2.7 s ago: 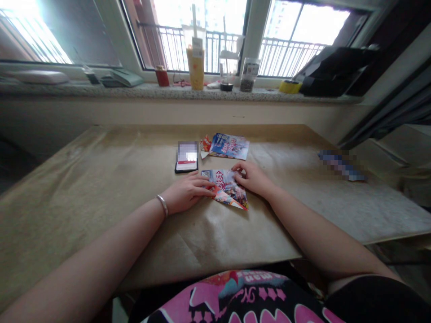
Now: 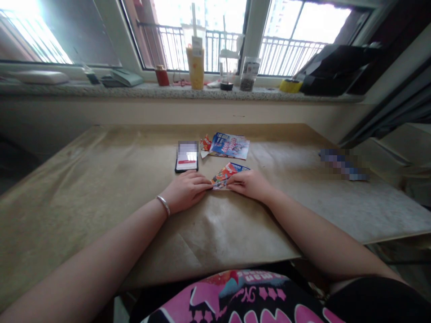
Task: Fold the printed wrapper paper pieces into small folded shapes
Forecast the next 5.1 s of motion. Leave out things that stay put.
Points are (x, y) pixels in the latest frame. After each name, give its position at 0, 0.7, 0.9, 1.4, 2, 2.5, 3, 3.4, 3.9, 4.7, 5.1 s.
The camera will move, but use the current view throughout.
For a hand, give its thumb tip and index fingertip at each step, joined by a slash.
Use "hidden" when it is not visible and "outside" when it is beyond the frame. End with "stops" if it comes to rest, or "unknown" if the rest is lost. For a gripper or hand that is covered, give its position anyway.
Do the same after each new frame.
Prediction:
right hand: (228, 186)/(227, 187) (231, 180)/(239, 185) (232, 178)/(238, 181) (232, 176)/(238, 178) (235, 177)/(241, 180) (235, 173)/(242, 178) (234, 175)/(240, 177) (236, 177)/(242, 179) (221, 184)/(224, 181) stops

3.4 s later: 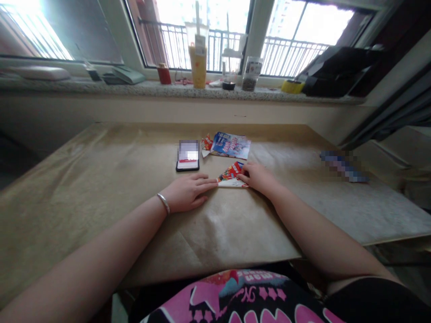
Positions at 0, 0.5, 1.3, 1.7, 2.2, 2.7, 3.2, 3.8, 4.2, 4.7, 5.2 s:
left hand: (206, 197)/(219, 185) (207, 196)/(220, 185) (208, 193)/(217, 188) (208, 193)/(217, 188) (209, 193)/(217, 188) (205, 192)/(215, 189) (207, 194)/(217, 188) (206, 194)/(215, 190) (202, 192)/(212, 189) (195, 191)/(208, 191) (203, 190)/(213, 188)
right hand: (238, 176)/(243, 178) (223, 183)/(226, 180) (222, 180)/(225, 180) (222, 181)/(226, 181) (220, 188)/(218, 187) (221, 187)/(219, 188) (220, 187)/(219, 188) (221, 187)/(219, 189) (221, 187)/(220, 189) (222, 188)/(220, 189) (218, 186)/(216, 188)

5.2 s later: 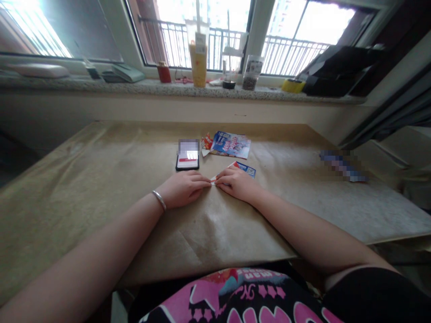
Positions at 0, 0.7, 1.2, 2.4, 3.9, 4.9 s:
right hand: (218, 185)/(215, 187) (220, 185)/(215, 186) (224, 185)/(220, 188) (226, 184)/(224, 186) (239, 183)/(237, 187) (243, 183)/(237, 185)

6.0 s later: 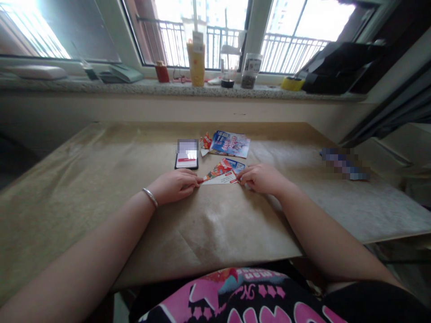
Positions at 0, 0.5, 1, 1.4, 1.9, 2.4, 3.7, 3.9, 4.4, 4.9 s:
partly folded colorful printed paper: (224, 172) (225, 172) (224, 172) (220, 173) (218, 181) stops
left hand: (194, 186)/(200, 190) (193, 187)/(199, 191) (191, 187)/(201, 186) (198, 188)/(204, 191) (206, 191)/(215, 190) (208, 194)/(215, 188) (212, 191)/(213, 168) (208, 188)/(208, 160) (199, 185)/(206, 185) (202, 187)/(209, 181)
right hand: (249, 180)/(242, 188) (251, 181)/(244, 188) (234, 181)/(232, 173) (231, 179)/(229, 169) (228, 184)/(222, 171) (229, 176)/(225, 175) (232, 191)/(223, 179) (232, 190)/(223, 179) (233, 189)/(224, 179) (234, 199)/(226, 185)

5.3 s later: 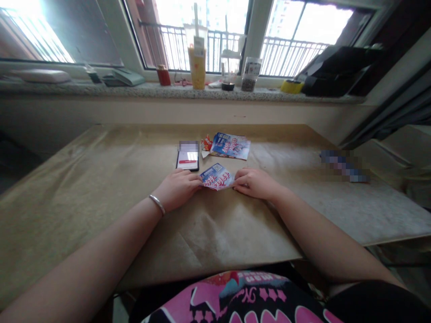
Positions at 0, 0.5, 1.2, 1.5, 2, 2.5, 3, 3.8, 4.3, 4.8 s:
left hand: (201, 187)/(203, 187) (200, 181)/(196, 182) (193, 181)/(195, 180) (194, 184)/(195, 181) (191, 182)/(195, 182) (191, 179)/(195, 185) (197, 192)/(201, 189) (198, 188)/(205, 182) (205, 200)/(213, 191) (210, 197)/(206, 194)
right hand: (236, 188)/(233, 190) (229, 183)/(236, 183) (237, 185)/(236, 180) (237, 181)/(238, 180) (236, 180)/(236, 180) (237, 187)/(233, 187) (234, 191)/(231, 191) (229, 189)/(226, 192) stops

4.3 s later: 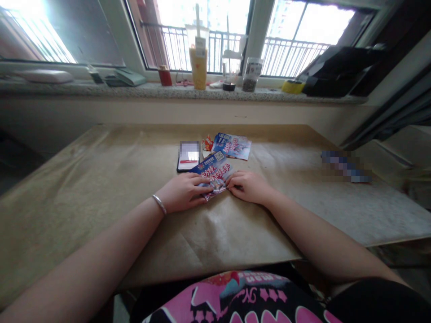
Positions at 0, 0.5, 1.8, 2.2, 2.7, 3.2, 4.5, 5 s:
left hand: (208, 200)/(215, 191) (212, 196)/(209, 194) (203, 180)/(201, 181) (203, 179)/(201, 180) (202, 178)/(203, 179) (205, 185)/(203, 186) (207, 188)/(208, 185) (210, 191)/(212, 184)
right hand: (231, 189)/(228, 192) (230, 187)/(227, 190) (227, 186)/(220, 186) (224, 186)/(219, 185) (224, 185)/(218, 184) (225, 184)/(219, 184) (229, 184)/(224, 185) (228, 185)/(224, 186)

